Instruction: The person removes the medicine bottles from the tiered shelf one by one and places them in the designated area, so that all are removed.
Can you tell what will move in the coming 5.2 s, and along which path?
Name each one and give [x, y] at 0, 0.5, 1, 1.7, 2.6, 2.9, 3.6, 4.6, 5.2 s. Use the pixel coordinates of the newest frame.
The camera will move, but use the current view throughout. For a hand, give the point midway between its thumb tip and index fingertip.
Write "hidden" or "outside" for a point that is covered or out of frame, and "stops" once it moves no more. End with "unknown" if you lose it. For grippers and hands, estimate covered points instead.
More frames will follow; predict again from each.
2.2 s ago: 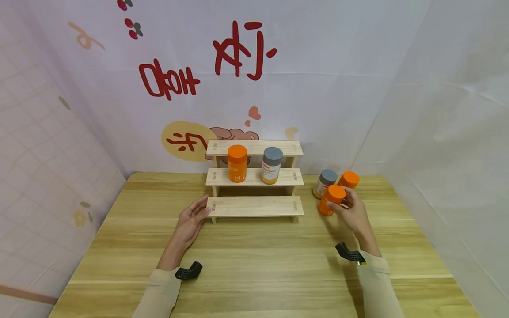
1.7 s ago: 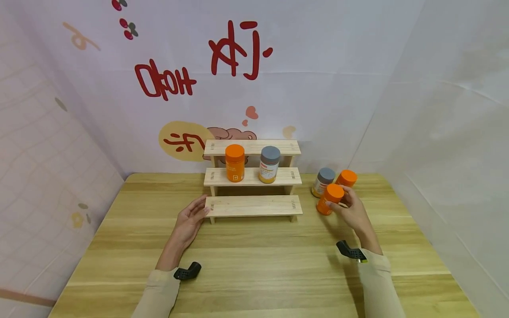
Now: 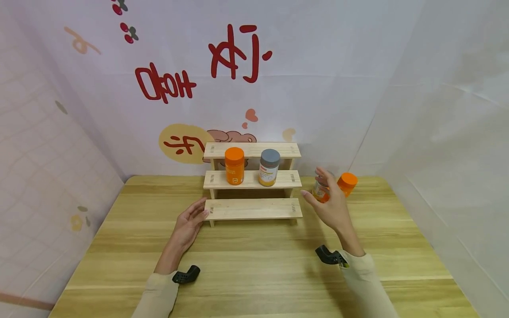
gray-capped medicine bottle: [269, 168] [269, 168] [269, 168] [269, 167] [274, 170] [280, 174] [298, 178] [333, 182] [352, 183]
right hand: [311, 181] [294, 176] [277, 169] [268, 164] [273, 167] [278, 171] [298, 176] [335, 179] [355, 180]

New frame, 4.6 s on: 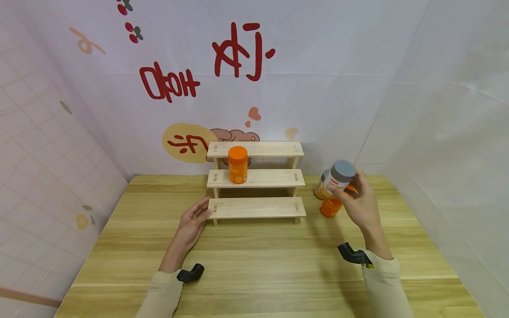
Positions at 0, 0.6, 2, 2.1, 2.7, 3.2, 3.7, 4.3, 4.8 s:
gray-capped medicine bottle: [337, 180] [356, 180] [363, 196] [362, 197] [357, 203] stops
right hand: [339, 177] [359, 177] [367, 193] [365, 195] [361, 201] [360, 202] [366, 191] [366, 184] [353, 181]

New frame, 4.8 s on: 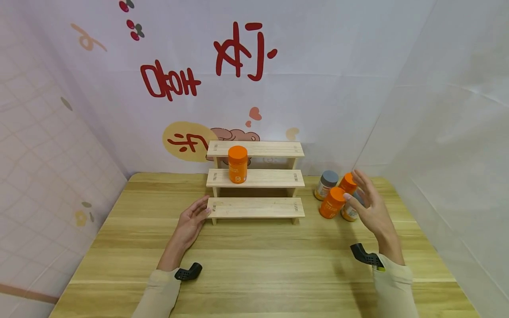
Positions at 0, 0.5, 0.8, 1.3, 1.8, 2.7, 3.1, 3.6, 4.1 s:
right hand: [352, 183] [337, 183] [323, 186] [302, 187] [287, 182] [258, 171] [246, 166] [236, 161] [234, 163]

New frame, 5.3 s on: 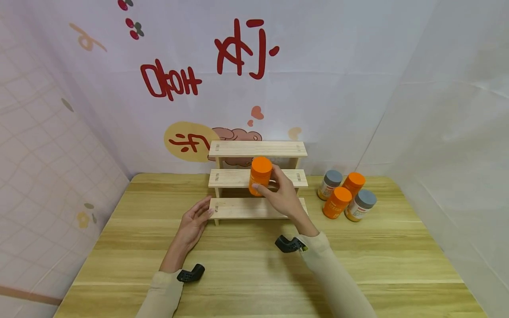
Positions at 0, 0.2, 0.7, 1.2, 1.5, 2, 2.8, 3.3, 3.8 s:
orange medicine bottle: [260, 177] [263, 177] [270, 177] [283, 178] [290, 182] [304, 191] [321, 205] [332, 213] [340, 222]
right hand: [256, 175] [259, 175] [267, 177] [281, 177] [288, 181] [302, 190] [321, 205] [331, 213] [340, 221]

